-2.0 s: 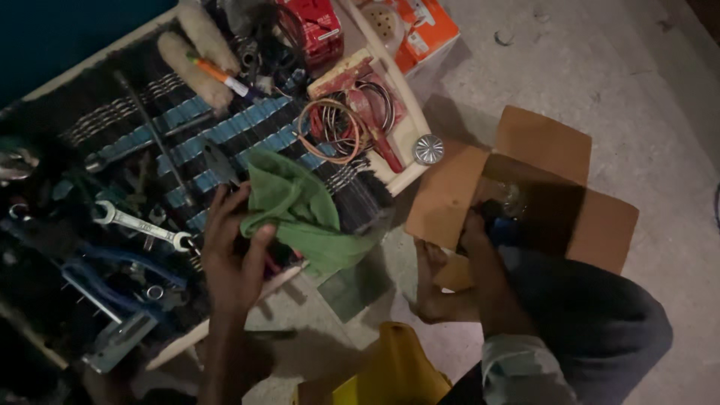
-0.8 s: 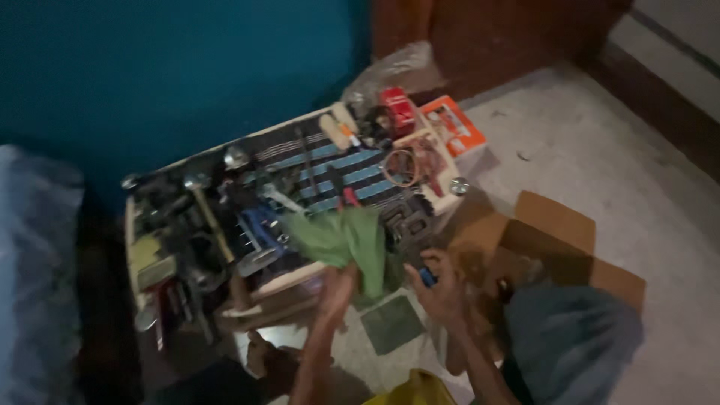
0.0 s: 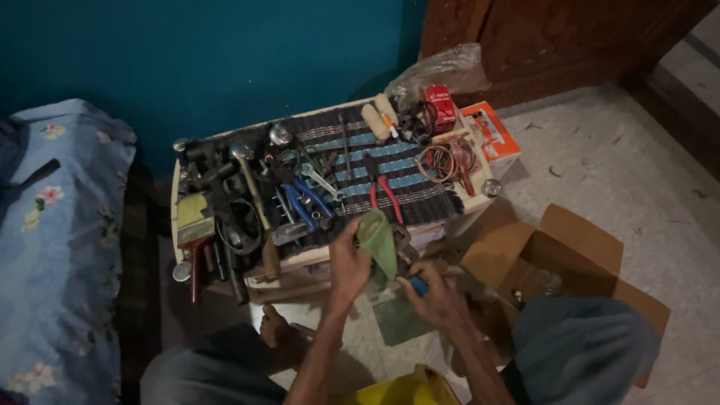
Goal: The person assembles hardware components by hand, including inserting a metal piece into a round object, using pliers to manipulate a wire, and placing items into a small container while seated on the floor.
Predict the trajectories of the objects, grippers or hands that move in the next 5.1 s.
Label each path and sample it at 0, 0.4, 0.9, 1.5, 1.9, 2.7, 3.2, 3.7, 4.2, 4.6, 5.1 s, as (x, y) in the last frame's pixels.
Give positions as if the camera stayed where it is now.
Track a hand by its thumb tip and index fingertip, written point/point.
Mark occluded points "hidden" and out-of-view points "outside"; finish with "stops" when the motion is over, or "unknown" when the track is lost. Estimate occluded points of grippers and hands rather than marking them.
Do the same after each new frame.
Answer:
green cloth: (378, 242) (389, 244) (377, 248) (389, 294) (361, 230) (371, 250) (341, 243) (355, 215) (361, 208) (366, 210) (367, 211)
blue-handled pipe wrench: (409, 264) (427, 273) (435, 246) (421, 247) (411, 274) (395, 259) (360, 248) (378, 220) (384, 219) (387, 210) (394, 193)
red-handled pliers: (379, 186) (379, 186) (379, 186) (379, 186) (379, 186) (379, 186) (378, 185) (384, 169) (375, 152) stops
left hand: (377, 228)/(379, 216) (314, 214)/(332, 207) (315, 233)/(330, 236) (369, 264)/(374, 253) (379, 234)/(376, 226) (386, 247)/(386, 239) (350, 241)/(345, 228) (368, 220)/(365, 209) (372, 203)/(376, 199) (373, 206)/(375, 205) (378, 211)/(380, 211)
right hand: (401, 280)/(415, 269) (414, 275)/(432, 275) (427, 267)/(444, 270) (415, 270)/(434, 272) (405, 285)/(421, 281) (402, 291)/(410, 280) (383, 214)/(398, 188) (401, 185)/(401, 171) (398, 193)/(394, 190) (403, 189)/(404, 177) (410, 176)/(416, 166)

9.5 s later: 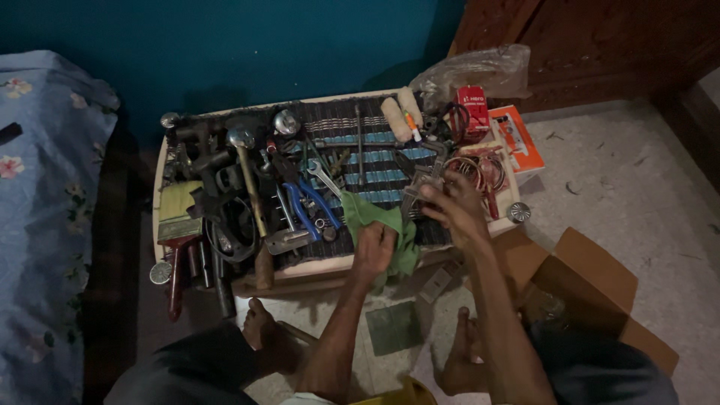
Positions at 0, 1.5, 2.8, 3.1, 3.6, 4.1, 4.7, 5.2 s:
metal hook jaw of the pipe wrench: (438, 158) (438, 155) (449, 155) (451, 156) (456, 157) (458, 156) (454, 157) (451, 156)
right hand: (427, 192)/(442, 175) (429, 185)/(427, 178) (428, 186)/(436, 172) (442, 177)/(439, 166) (431, 191)/(444, 162) (444, 167)/(445, 165) (429, 186)/(445, 160) (432, 197)/(447, 159)

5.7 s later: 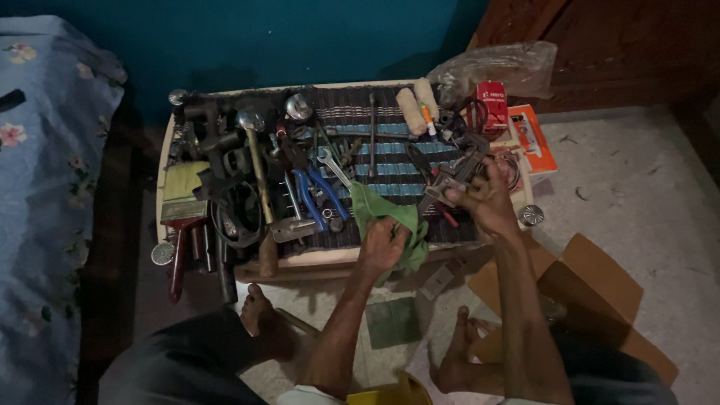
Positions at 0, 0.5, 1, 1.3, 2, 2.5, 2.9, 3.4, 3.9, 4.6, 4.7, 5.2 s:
green cloth: (388, 218) (389, 218) (391, 219) (389, 219) (389, 221) (389, 223) (390, 224) (388, 255) (355, 290) (371, 316) (368, 311) (360, 298)
blue-handled pipe wrench: (429, 198) (430, 199) (432, 199) (429, 199) (430, 200) (410, 195) (394, 183) (396, 221) (433, 269) (412, 287) (407, 278) (400, 291)
metal hook jaw of the pipe wrench: (475, 154) (475, 155) (477, 156) (479, 156) (481, 163) (446, 184) (442, 193) (442, 207) stops
left hand: (405, 225)/(403, 226) (406, 225)/(406, 225) (405, 226)/(405, 225) (406, 224)/(407, 225) (404, 227)/(402, 231) (392, 219)/(394, 223) (381, 212)/(380, 224) (378, 242)/(392, 239) (322, 260)/(344, 247) (370, 295)/(385, 294) (372, 306)/(385, 306) (364, 286)/(374, 284)
right hand: (449, 195)/(468, 157) (442, 189)/(466, 156) (445, 191)/(471, 155) (447, 191)/(473, 157) (471, 172)/(468, 165) (440, 193)/(443, 180) (444, 202)/(449, 183) (429, 228)/(412, 213) (431, 268)/(413, 271) (415, 300)/(415, 277) (409, 297)/(408, 284) (405, 320)/(405, 306)

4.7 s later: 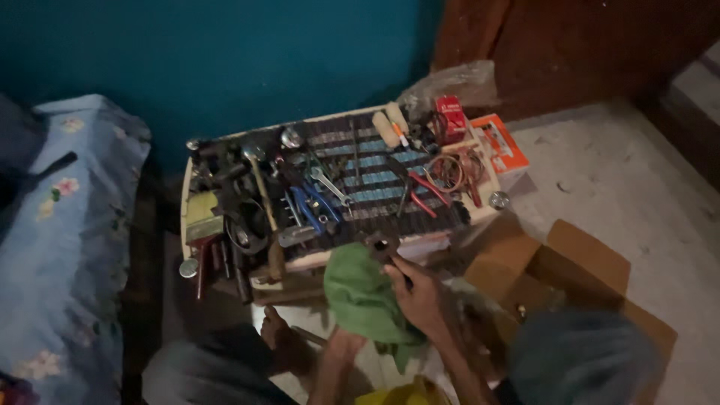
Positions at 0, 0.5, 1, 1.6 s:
green cloth: (366, 298) (356, 287) (356, 303) (355, 305)
blue-handled pipe wrench: (389, 259) (385, 271) (389, 280) (389, 273)
left hand: (367, 293)/(380, 293) (358, 276)/(367, 274) (350, 291)/(357, 281) (367, 288)/(359, 267)
right hand: (392, 273)/(392, 264) (392, 294)/(392, 284) (386, 289)/(391, 274) (388, 282)/(399, 255)

